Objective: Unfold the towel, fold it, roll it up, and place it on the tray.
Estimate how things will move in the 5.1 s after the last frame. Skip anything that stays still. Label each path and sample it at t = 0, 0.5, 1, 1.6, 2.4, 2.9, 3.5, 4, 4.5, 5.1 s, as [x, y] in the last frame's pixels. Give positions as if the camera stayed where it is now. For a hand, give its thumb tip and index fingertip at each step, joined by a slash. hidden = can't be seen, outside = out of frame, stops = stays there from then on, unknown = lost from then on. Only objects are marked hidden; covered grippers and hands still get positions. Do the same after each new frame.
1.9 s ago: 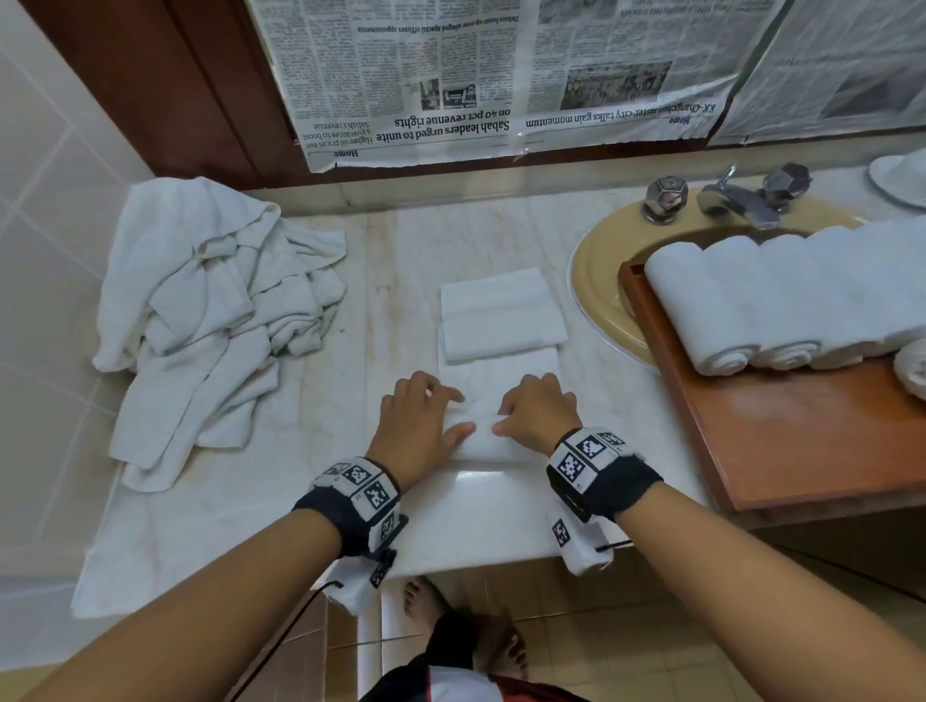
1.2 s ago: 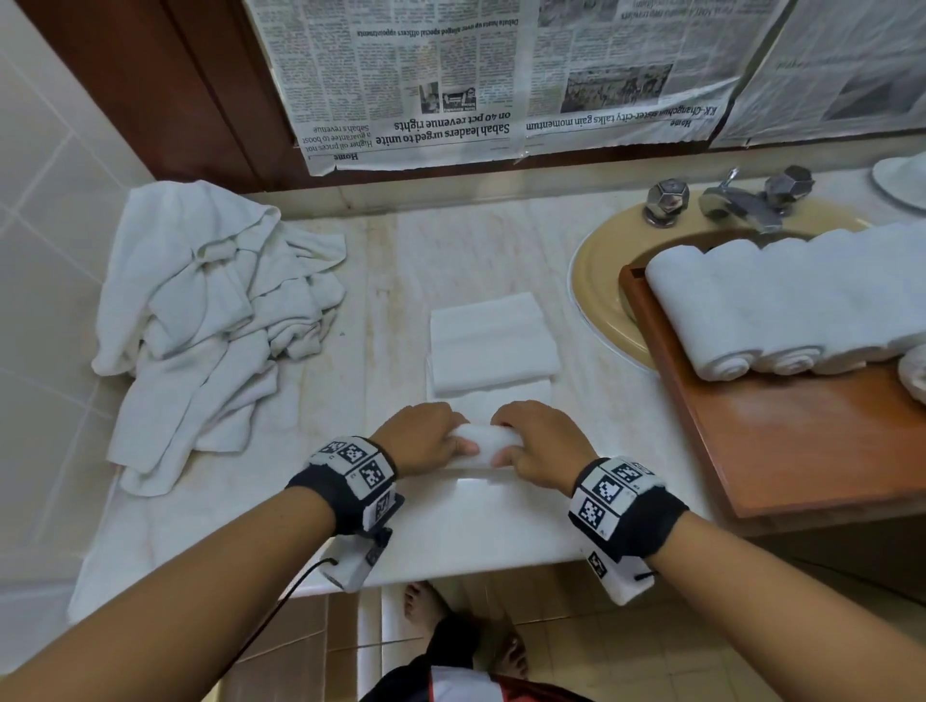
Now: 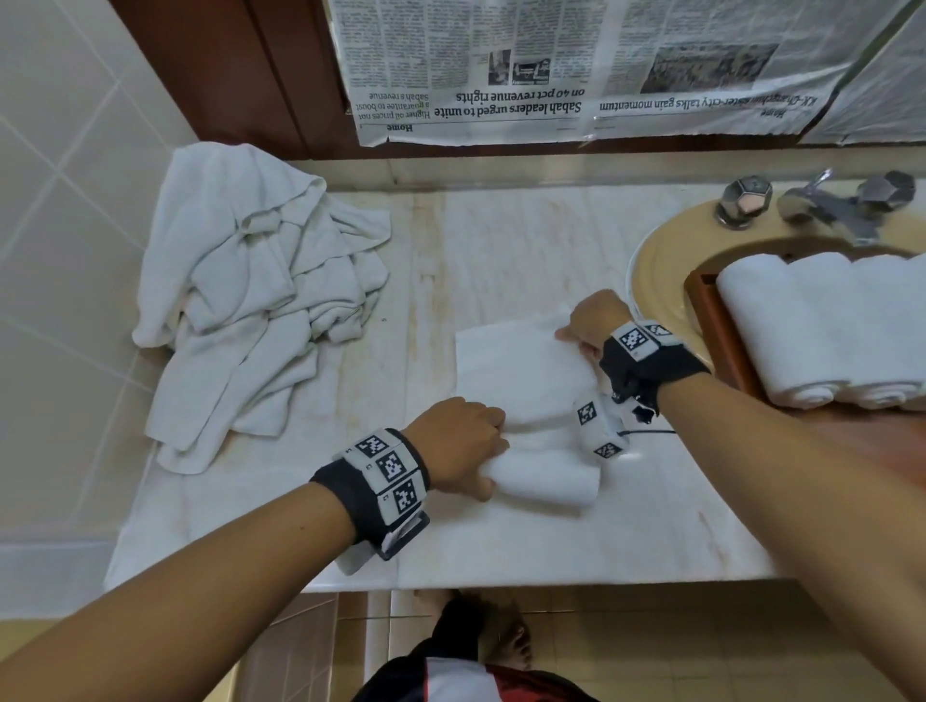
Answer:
white hand towel: [528, 427] [523, 400] [528, 381] [519, 365] [543, 366] [546, 383] [548, 357] [549, 352] [544, 360] [533, 340]
left hand: [492, 484]/[486, 455] [505, 452]/[513, 435] [522, 436]/[507, 408] [512, 402]/[518, 374] [535, 433]/[535, 374] [554, 398]/[539, 384] [551, 388]/[538, 341] [559, 367]/[536, 328] [551, 389]/[528, 360] [533, 313]/[523, 318]
right hand: [560, 328]/[564, 325] [536, 373]/[549, 374] [529, 428]/[541, 401] [527, 445]/[538, 395] [536, 387]/[539, 367] [564, 431]/[560, 385] [559, 377]/[565, 343] [546, 368]/[552, 343] [546, 405]/[557, 341] [536, 360]/[550, 326]

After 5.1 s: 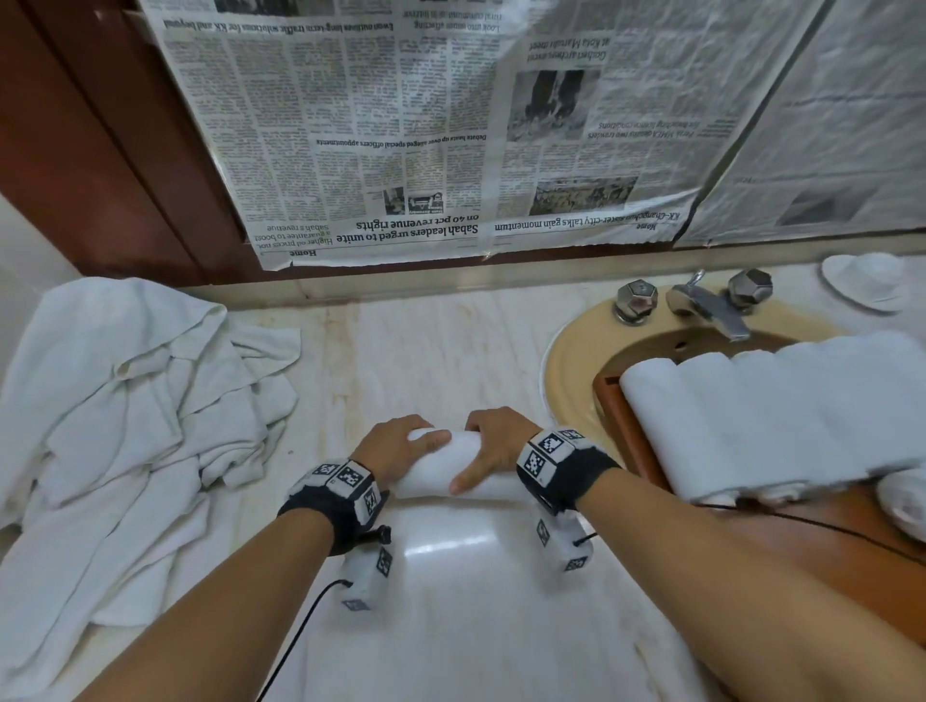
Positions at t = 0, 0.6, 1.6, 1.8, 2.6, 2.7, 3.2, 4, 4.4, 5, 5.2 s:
white hand towel: [449, 463] [485, 515] [793, 531] [862, 534] [850, 519] [848, 518] [835, 514] [851, 522] stops
left hand: [447, 434]/[438, 436] [488, 467]/[486, 457] [749, 462]/[759, 420] [748, 464]/[762, 419] [751, 463]/[762, 418] [751, 465]/[761, 417] [753, 463]/[761, 417] [782, 473]/[773, 418] [785, 555]/[835, 483] [722, 495]/[728, 447] [493, 483]/[494, 466]
right hand: [449, 491]/[465, 445] [480, 566]/[514, 520] unknown

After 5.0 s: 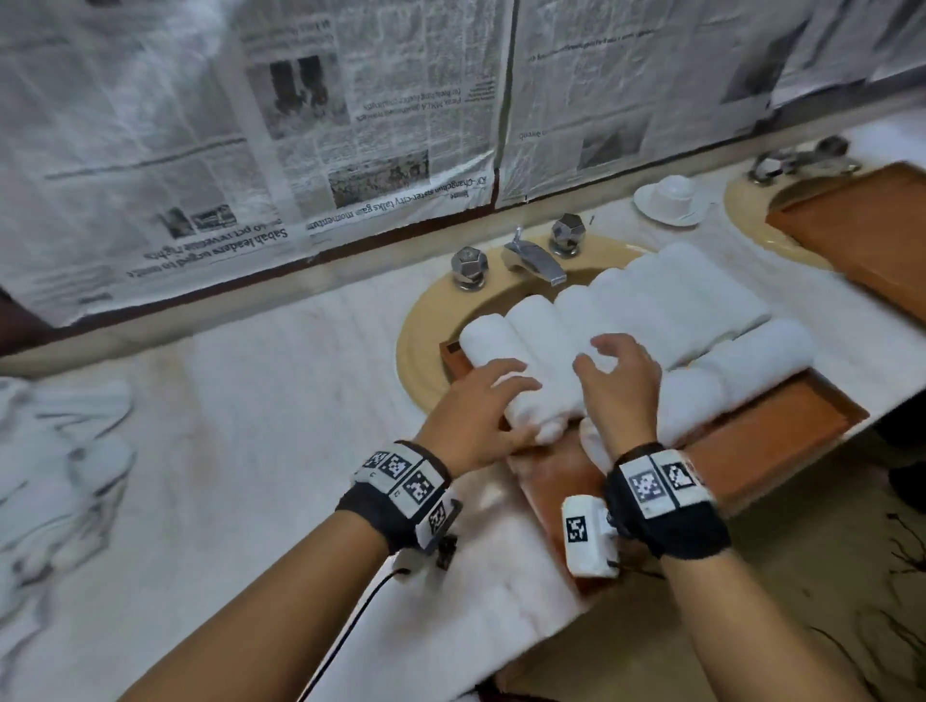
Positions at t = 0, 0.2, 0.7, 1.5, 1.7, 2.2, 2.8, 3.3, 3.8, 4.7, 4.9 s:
white hand towel: hidden outside outside outside outside outside outside [143, 171] [84, 343] [181, 406] [289, 481]
left hand: [537, 428]/[539, 383] [336, 479]/[338, 462] outside outside outside outside outside outside outside [97, 190]/[19, 128] [188, 460]/[152, 444]
right hand: [581, 356]/[590, 342] [397, 415]/[397, 397] [273, 507]/[277, 453] [249, 494]/[256, 455] [108, 482]/[130, 402] outside outside outside [124, 274]/[134, 241] [290, 314]/[291, 329] [362, 431]/[381, 433]

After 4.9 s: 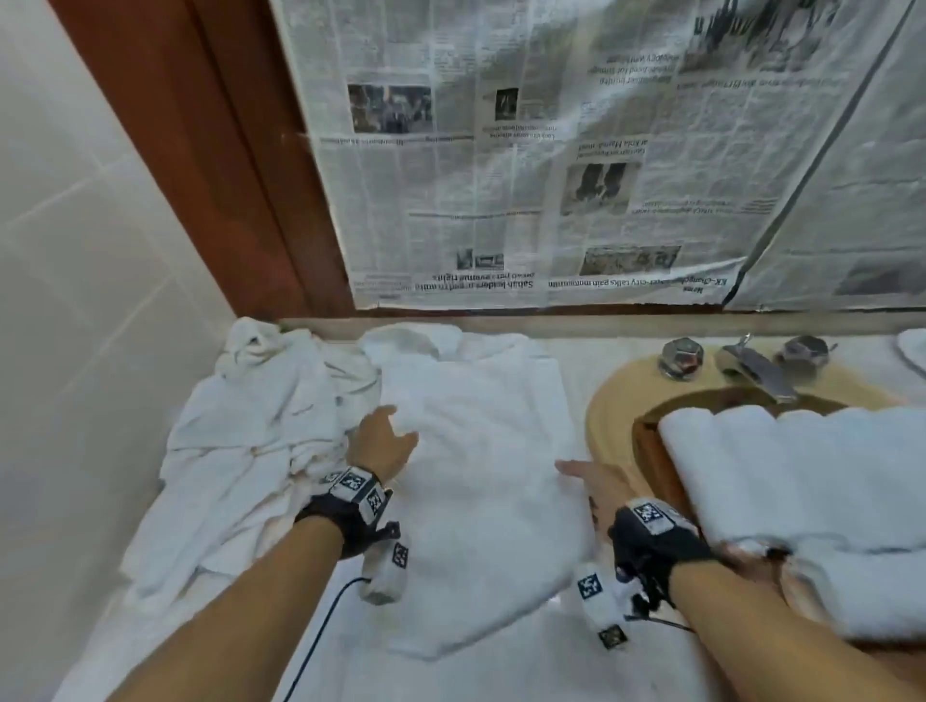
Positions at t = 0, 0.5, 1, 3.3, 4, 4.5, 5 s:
white hand towel: [477, 485] [474, 499] [478, 486] [477, 576] [475, 527] [475, 531] [474, 516]
left hand: [416, 435]/[393, 413] [389, 546]/[357, 531] [375, 541]/[351, 567] [368, 524]/[333, 539] [386, 423]/[372, 426] [418, 501]/[413, 436] [414, 477]/[411, 412]
right hand: [552, 469]/[560, 478] [567, 544]/[572, 546] [590, 561]/[595, 565] [563, 442]/[565, 455] [565, 408]/[566, 406] [524, 482]/[542, 440] [513, 452]/[539, 406]

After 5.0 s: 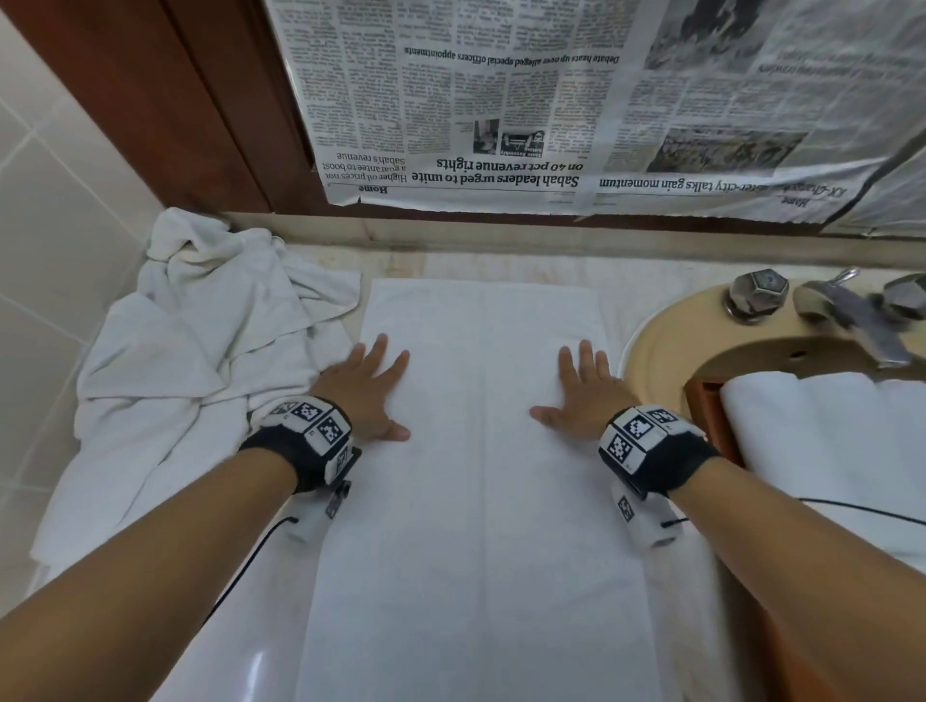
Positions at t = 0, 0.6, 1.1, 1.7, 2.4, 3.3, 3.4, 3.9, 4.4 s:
white hand towel: [482, 485] [481, 482] [484, 516] [498, 528] [486, 494] [480, 505] [477, 505] [420, 498] [422, 457]
left hand: [408, 434]/[405, 351] [437, 447]/[425, 378] [417, 573]/[402, 482] [462, 481]/[456, 470] [650, 471]/[615, 467] [610, 448]/[600, 466] [583, 433]/[573, 455] [339, 468]/[336, 493] [369, 389]/[363, 414]
right hand: [533, 409]/[567, 350] [524, 443]/[556, 385] [546, 552]/[568, 472] [586, 446]/[595, 453] [595, 322]/[617, 321] [590, 283]/[602, 274] [563, 257]/[573, 247] [389, 371]/[402, 341] [434, 301]/[437, 289]

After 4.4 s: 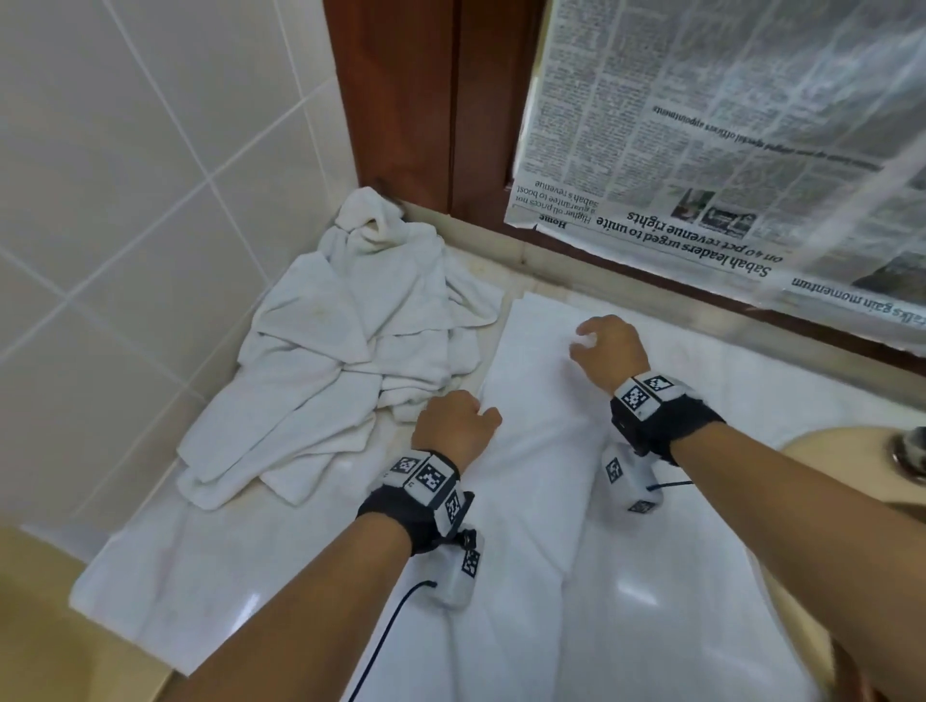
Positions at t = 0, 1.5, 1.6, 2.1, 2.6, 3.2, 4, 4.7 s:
white hand towel: [521, 492] [539, 471] [538, 472] [539, 473] [531, 487] [552, 555] [554, 566] [549, 554]
left hand: [492, 409]/[478, 429] [489, 376]/[480, 369] [489, 377]/[479, 370] [487, 378]/[478, 370] [489, 377]/[475, 377] [511, 585]/[480, 587] [472, 608]/[465, 633] [489, 516]/[464, 519]
right hand: [574, 344]/[577, 332] [530, 380]/[552, 345] [526, 380]/[541, 337] [526, 365]/[539, 325] [551, 435]/[577, 385] [588, 466]/[624, 414] [606, 451]/[619, 396] [551, 436]/[571, 383]

